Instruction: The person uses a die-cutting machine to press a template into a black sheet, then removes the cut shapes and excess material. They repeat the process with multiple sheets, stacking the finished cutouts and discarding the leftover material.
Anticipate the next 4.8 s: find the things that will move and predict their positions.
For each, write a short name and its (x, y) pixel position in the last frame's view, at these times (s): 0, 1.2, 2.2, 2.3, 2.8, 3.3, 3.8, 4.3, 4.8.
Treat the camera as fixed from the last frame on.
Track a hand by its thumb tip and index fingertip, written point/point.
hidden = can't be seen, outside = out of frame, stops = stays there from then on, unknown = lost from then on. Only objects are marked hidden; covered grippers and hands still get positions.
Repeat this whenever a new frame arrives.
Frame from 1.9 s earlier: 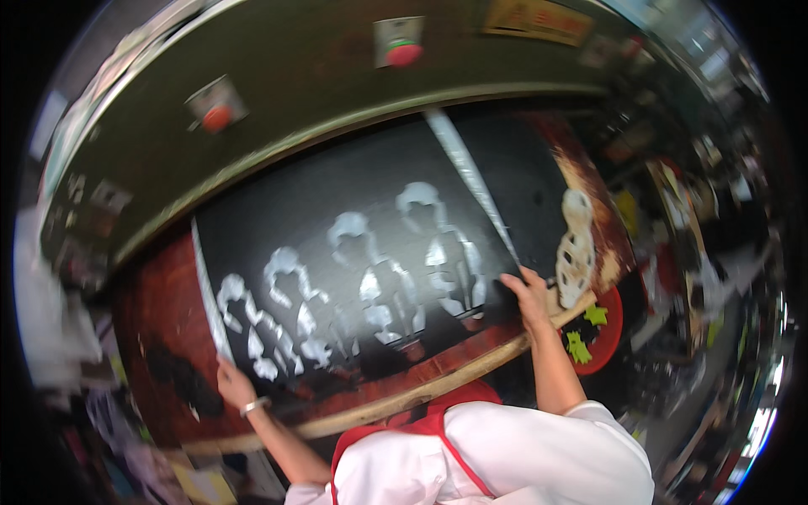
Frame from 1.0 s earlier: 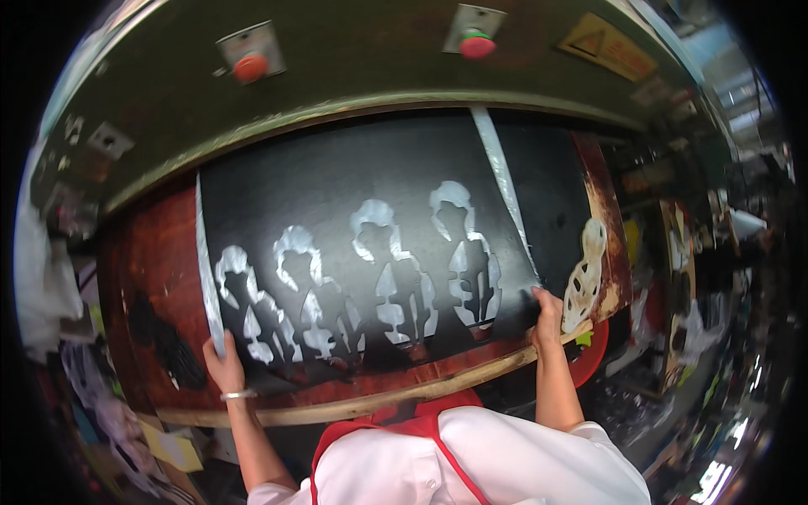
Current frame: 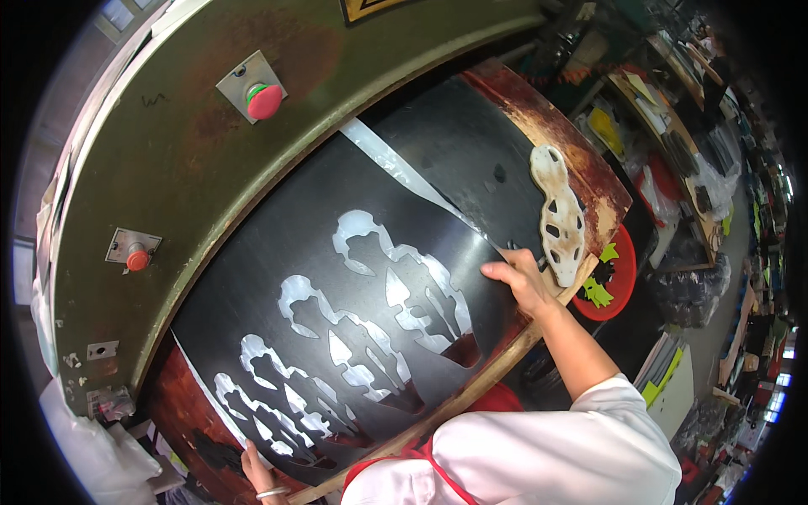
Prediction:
large black sheet: (322, 309) (343, 289) (334, 291) (334, 290) (333, 296) (322, 319) (313, 325) (326, 329) (344, 295)
cream cutting die template: (559, 215) (559, 215) (559, 215) (559, 215) (559, 215) (559, 215) (559, 215) (561, 198) (587, 215)
left hand: (240, 442)/(254, 443) (260, 407)/(273, 400) (266, 426)/(278, 428) (267, 426)/(279, 429) (283, 418)/(296, 425) (296, 458)/(306, 449) (348, 498)/(349, 487) (280, 420)/(257, 418) (250, 412)/(231, 410)
right hand: (487, 265)/(478, 266) (467, 256)/(465, 263) (445, 240)/(458, 230) (446, 239)/(458, 226) (487, 293)/(479, 292) (501, 265)/(511, 271) (579, 303)/(584, 311) (555, 244)/(571, 206) (615, 243)/(585, 211)

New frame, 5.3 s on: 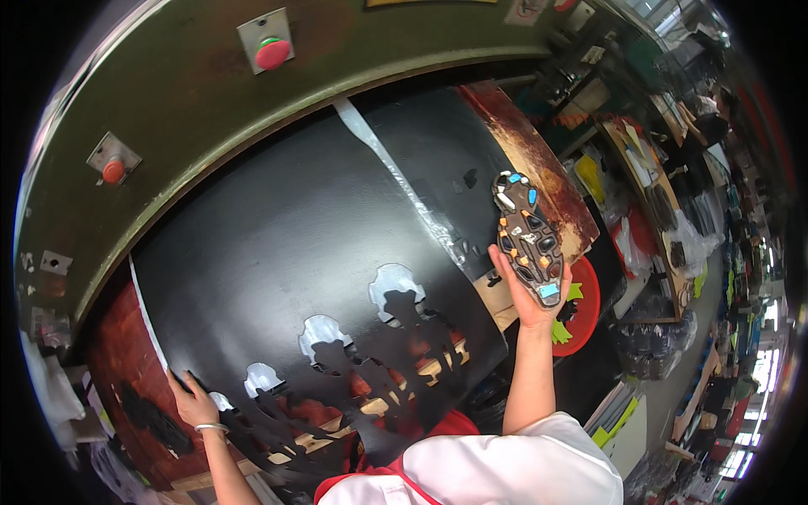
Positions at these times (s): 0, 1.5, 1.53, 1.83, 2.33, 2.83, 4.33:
large black sheet: (297, 271) (170, 263) (175, 255) (182, 214) (212, 213) (166, 266) (162, 288)
cream cutting die template: (528, 240) (198, 252) (198, 252) (198, 252) (198, 252) (198, 252) (217, 261)
sliding wooden board with cutting mat: (316, 284) (289, 283) (291, 280) (280, 271) (267, 261) (244, 286) (211, 312)
left hand: (183, 373)/(166, 367) (180, 352)/(169, 344) (180, 355)/(172, 349) (173, 305)/(180, 321) (168, 296)/(173, 312) (181, 345)/(180, 346) (235, 346)/(226, 339)
right hand: (570, 261)/(527, 231) (286, 137)/(320, 101) (310, 106)/(346, 79) (277, 49)/(353, 18) (395, 133)/(405, 149) (299, 166)/(303, 137) (229, 335)/(230, 268)

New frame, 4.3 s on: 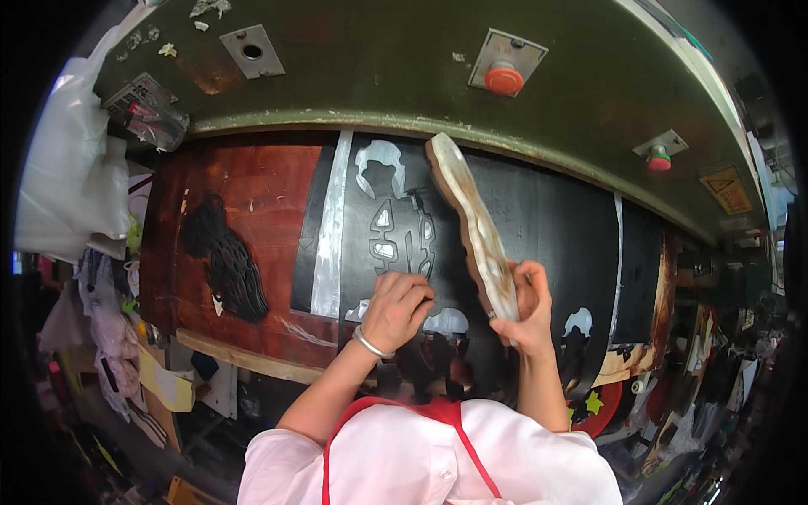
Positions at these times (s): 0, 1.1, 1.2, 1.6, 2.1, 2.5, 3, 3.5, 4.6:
large black sheet: (486, 246) (486, 246) (487, 240) (494, 203) (485, 206) (486, 226) (476, 261) stops
cream cutting die template: (477, 230) (472, 226) (471, 210) (477, 177) (477, 177) (477, 177) (472, 224) (497, 252) (534, 238)
sliding wooden board with cutting mat: (423, 259) (433, 263) (433, 258) (441, 227) (450, 223) (445, 232) (429, 265) stops
black cut shoe piece: (401, 234) (393, 256) stops
black cut shoe piece: hidden hidden hidden hidden hidden hidden hidden (481, 269) (461, 269)
left hand: (427, 305)/(427, 296) (322, 332)/(318, 325) (336, 330)/(331, 324) (345, 232)/(339, 245) (347, 204)/(335, 222) (337, 261)/(330, 272) (384, 292)/(383, 275) (521, 333)/(499, 338) (370, 317)/(371, 311)
right hand: (489, 322)/(516, 264) (461, 295)/(496, 246) (469, 270)/(514, 217) (639, 147)/(676, 169) (618, 226)/(613, 236) (619, 265)/(628, 265) (461, 297)/(496, 229) (515, 316)/(521, 256) (523, 306)/(555, 262)

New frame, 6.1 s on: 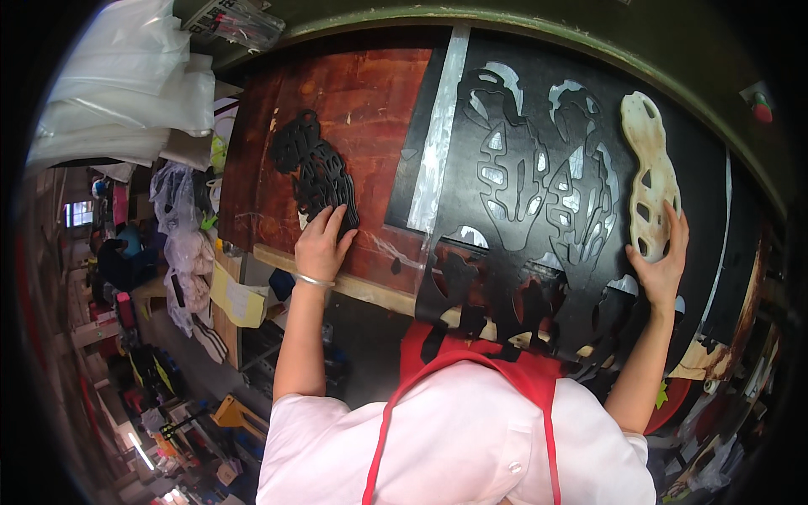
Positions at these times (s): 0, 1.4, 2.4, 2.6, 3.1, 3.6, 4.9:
sliding wooden board with cutting mat: (505, 189) (505, 189) (505, 189) (505, 189) (643, 219) (496, 145) (496, 145)
stack of black cutouts: (316, 170) (314, 168) (327, 149) stops
left hand: (347, 229)/(342, 205) (326, 219)/(320, 206) (541, 242)/(555, 206) (539, 236)/(556, 203) (529, 247)/(540, 223) (595, 300)/(580, 295) (644, 321)/(642, 320)
right hand: (635, 249)/(667, 204) (634, 251)/(665, 206) (624, 244)/(662, 207) (618, 238)/(664, 195) (718, 342)/(726, 338) unknown

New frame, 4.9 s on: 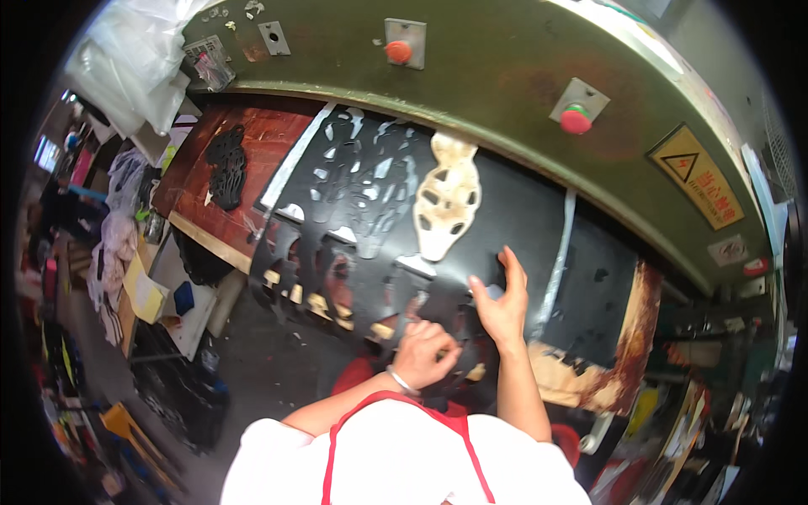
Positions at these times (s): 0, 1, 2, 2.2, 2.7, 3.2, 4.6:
large black sheet: (423, 240) (422, 244) (449, 210) (455, 194) (420, 189) (428, 227) (428, 227)
cream cutting die template: (448, 196) (449, 187) hidden hidden (468, 180) (442, 196) (505, 218)
sliding wooden board with cutting mat: (404, 234) (391, 221) (346, 169) (345, 164) (300, 178) (301, 207) (301, 207)
left hand: (454, 351)/(449, 349) (275, 246)/(274, 237) (325, 173)/(321, 171) (334, 162)/(328, 165) (301, 223)/(299, 225) (270, 250)/(264, 242) (324, 211)/(328, 221)
right hand: (471, 282)/(506, 251) (445, 226)/(495, 202) (561, 227)/(581, 231) (573, 243)/(573, 255) (468, 209)/(503, 174) (419, 251)/(465, 206) (462, 261)/(511, 235)

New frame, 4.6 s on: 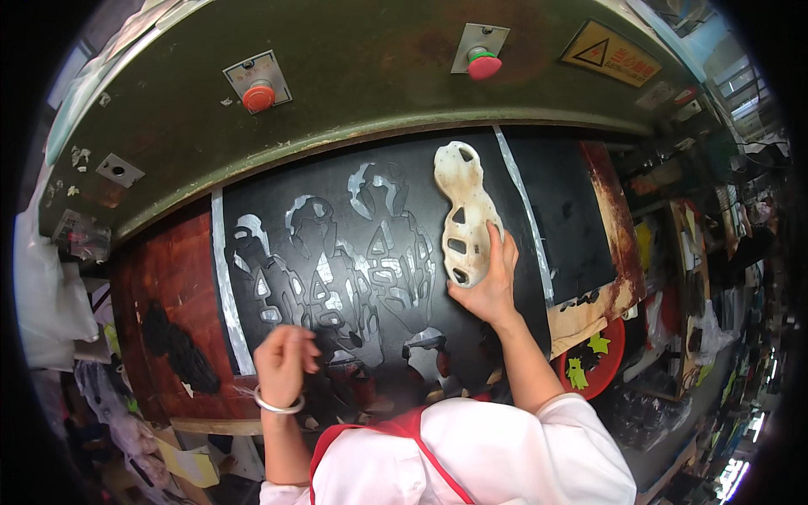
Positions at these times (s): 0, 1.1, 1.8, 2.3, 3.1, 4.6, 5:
large black sheet: (385, 265) (369, 290) (386, 282) (399, 312) stops
cream cutting die template: (468, 215) hidden (468, 213) (509, 273) (616, 277) (634, 324) (634, 324)
sliding wooden board with cutting mat: (379, 278) (368, 298) (381, 294) (386, 312) stops
black cut shoe piece: hidden hidden hidden hidden (489, 329) (437, 362) (437, 362)
left hand: (297, 332)/(309, 338) (233, 295)/(239, 307) (242, 368)/(259, 381) (350, 399)/(337, 382) (486, 386)/(479, 375) (410, 354)/(417, 339) (126, 40)/(165, 30)
right hand: (456, 280)/(489, 227) (507, 180)/(546, 149) (552, 266)/(567, 252) (501, 335)/(536, 266) (600, 320)/(615, 283) (486, 416)/(481, 409) (456, 448)/(455, 429)

